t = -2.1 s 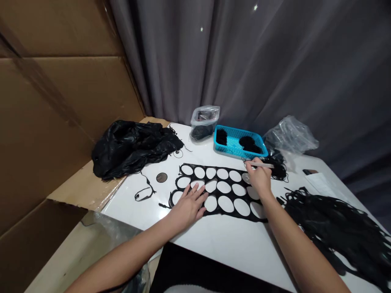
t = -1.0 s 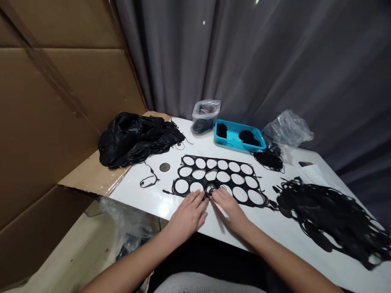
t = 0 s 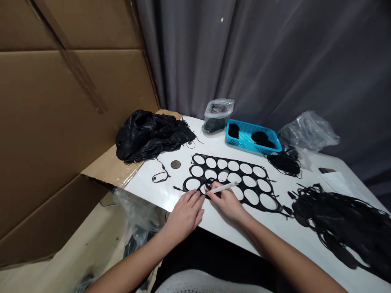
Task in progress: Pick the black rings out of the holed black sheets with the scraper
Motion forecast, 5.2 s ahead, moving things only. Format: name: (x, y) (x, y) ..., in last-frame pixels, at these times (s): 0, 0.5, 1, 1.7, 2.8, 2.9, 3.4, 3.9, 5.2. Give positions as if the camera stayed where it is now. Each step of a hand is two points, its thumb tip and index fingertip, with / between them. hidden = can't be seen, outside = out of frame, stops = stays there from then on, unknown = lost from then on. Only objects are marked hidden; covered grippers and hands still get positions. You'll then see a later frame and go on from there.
white scraper: (223, 187) (216, 200) (233, 158) (223, 174) (222, 157) (222, 159) (214, 168) (229, 140) (210, 148)
bunch of thin black rings: (210, 184) (207, 184) (219, 164) (212, 172) (213, 158) (213, 159) (212, 156) (213, 150) (206, 146)
left hand: (203, 209)/(206, 197) (202, 208)/(207, 198) (206, 189)/(209, 181) (204, 190)/(208, 181) (206, 179)/(208, 169) (206, 180)/(208, 169) (206, 179)/(207, 169) (201, 177)/(201, 165) (199, 177)/(199, 168)
right hand: (208, 190)/(215, 197) (214, 188)/(214, 192) (217, 162)/(222, 165) (211, 176)/(216, 182) (210, 162)/(216, 165) (210, 163)/(216, 167) (213, 161)/(215, 164) (212, 145)/(217, 147) (210, 148)/(211, 151)

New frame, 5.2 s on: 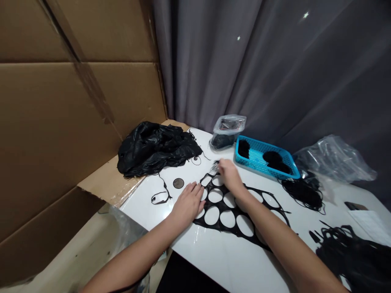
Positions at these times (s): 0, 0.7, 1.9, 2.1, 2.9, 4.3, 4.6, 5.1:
white scraper: (220, 168) (218, 189) (279, 173) (277, 183) (269, 214) (217, 213) (213, 220) (276, 188)
black holed sheet: (235, 208) (244, 212) (237, 212) (240, 215) (255, 220) (245, 216) (245, 215) (233, 209)
bunch of thin black rings: (216, 165) (205, 190) (254, 171) (245, 188) (240, 220) (207, 204) (206, 206) (253, 181)
left hand: (205, 201)/(205, 189) (201, 220)/(202, 205) (203, 210)/(198, 211) (220, 205)/(216, 200) (244, 217)/(242, 210) (194, 236)/(198, 222) (193, 235)/(198, 221) (190, 233)/(197, 222)
right hand: (219, 168)/(220, 172) (205, 196)/(212, 200) (251, 168)/(256, 176) (247, 182)/(249, 186) (248, 212)/(248, 214) (201, 218)/(205, 224) (199, 219)/(202, 226) (250, 180)/(252, 188)

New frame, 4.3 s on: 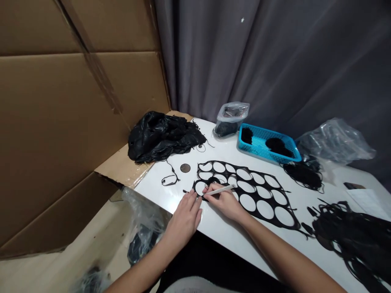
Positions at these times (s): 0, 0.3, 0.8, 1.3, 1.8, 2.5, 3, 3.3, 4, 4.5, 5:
white scraper: (221, 190) (217, 196) (275, 166) (293, 190) (321, 194) (301, 169) (286, 124) (288, 122) (316, 183) (372, 209) outside
black holed sheet: (247, 193) (247, 192) (235, 188) (243, 180) (243, 180) (243, 180) (243, 180) (243, 180) (270, 200) hidden hidden
black holed sheet with mesh circles: hidden hidden hidden hidden hidden hidden hidden hidden hidden (177, 126) (261, 148)
bunch of thin black rings: (211, 183) (210, 184) (254, 161) (263, 195) (288, 197) (273, 183) (269, 138) (275, 136) hidden hidden hidden
left hand: (201, 210)/(204, 198) (200, 209)/(204, 198) (197, 207)/(203, 198) (258, 191)/(260, 184) (288, 187)/(280, 183) (277, 182)/(277, 171) (235, 160)/(238, 157) (234, 175)/(232, 167) (251, 166)/(249, 163) (182, 113)/(179, 113) (262, 108)/(251, 114)
right hand: (206, 195)/(210, 199) (205, 196)/(207, 201) (251, 160)/(254, 167) (270, 191)/(268, 194) (300, 195)/(298, 197) (281, 180)/(281, 181) (266, 133)/(273, 134) (274, 124)/(275, 125) (296, 190)/(290, 191) unknown

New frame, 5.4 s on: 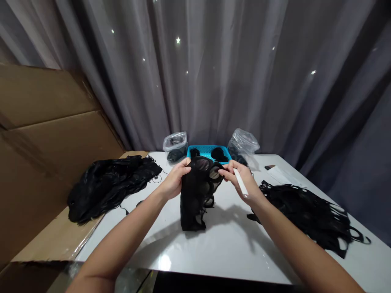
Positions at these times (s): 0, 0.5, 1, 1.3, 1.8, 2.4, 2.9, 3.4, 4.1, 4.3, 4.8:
white scraper: (241, 183) (207, 190) (252, 236) (240, 227) (258, 193) (237, 188) (235, 194) (249, 192) (247, 208) (247, 208) (243, 221)
black holed sheet with mesh circles: (199, 189) (158, 178) (197, 208) (193, 206) stops
left hand: (194, 169)/(189, 170) (143, 155)/(145, 147) (202, 199)/(206, 192) (193, 209)/(194, 196) (198, 199)/(200, 193) (222, 219)/(225, 204) (222, 219)/(226, 203) (225, 230)/(230, 215) unknown
right hand: (218, 171)/(232, 175) (183, 167)/(201, 173) (243, 219)/(254, 226) (233, 211)/(242, 217) (237, 187)/(233, 195) (227, 195)/(227, 198) (226, 198)/(227, 201) (238, 194)/(237, 198) (234, 212)/(238, 218) (234, 213)/(238, 217) (239, 211)/(234, 210)

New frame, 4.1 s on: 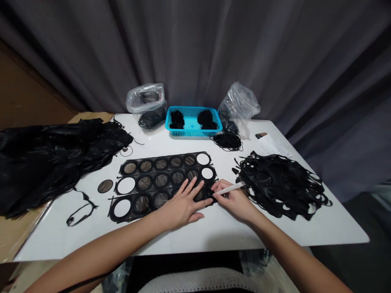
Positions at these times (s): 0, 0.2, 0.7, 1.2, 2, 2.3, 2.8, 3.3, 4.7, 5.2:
white scraper: (230, 188) (230, 187) (223, 200) (215, 187) (211, 198) (214, 167) (204, 170) (200, 177) (212, 144) (183, 156)
bunch of black mesh discs: hidden hidden hidden (197, 197) (202, 191) (199, 172) hidden hidden (198, 152) (173, 164)
right hand: (215, 192)/(219, 198) (215, 193)/(219, 197) (221, 190)/(215, 189) (201, 193)/(202, 197) (207, 192)/(202, 192) (204, 168)/(202, 171) (193, 178)/(196, 180) (200, 172)/(196, 175) (201, 148)/(200, 151) (173, 164)/(173, 167)

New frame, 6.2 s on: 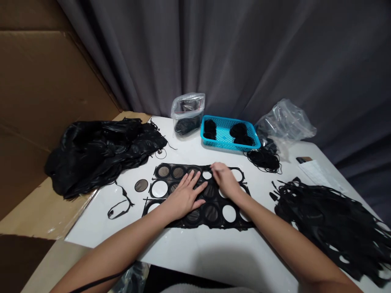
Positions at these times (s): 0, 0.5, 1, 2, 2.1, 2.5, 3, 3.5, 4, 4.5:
white scraper: (215, 174) (226, 184) (222, 186) (229, 213) (229, 213) (224, 218) (209, 210) (207, 212) (231, 180) (204, 186)
bunch of black mesh discs: (209, 181) (210, 190) hidden hidden hidden (216, 210) (216, 200) (215, 192) (214, 182) (191, 193)
left hand: (204, 201)/(208, 183) (203, 220)/(210, 200) (202, 219)/(210, 201) (202, 250)/(213, 227) (202, 250)/(213, 227) (202, 250)/(213, 228) (186, 253)/(195, 227) (185, 254)/(195, 229) (186, 254)/(195, 230) (187, 223)/(194, 203)
right hand: (215, 168)/(212, 171) (213, 188)/(211, 191) (211, 194)/(211, 198) (215, 218)/(213, 221) (215, 219)/(214, 222) (224, 209)/(219, 210) (197, 216)/(195, 220) (195, 221)/(197, 227) (214, 183)/(211, 186) (193, 195)/(195, 199)

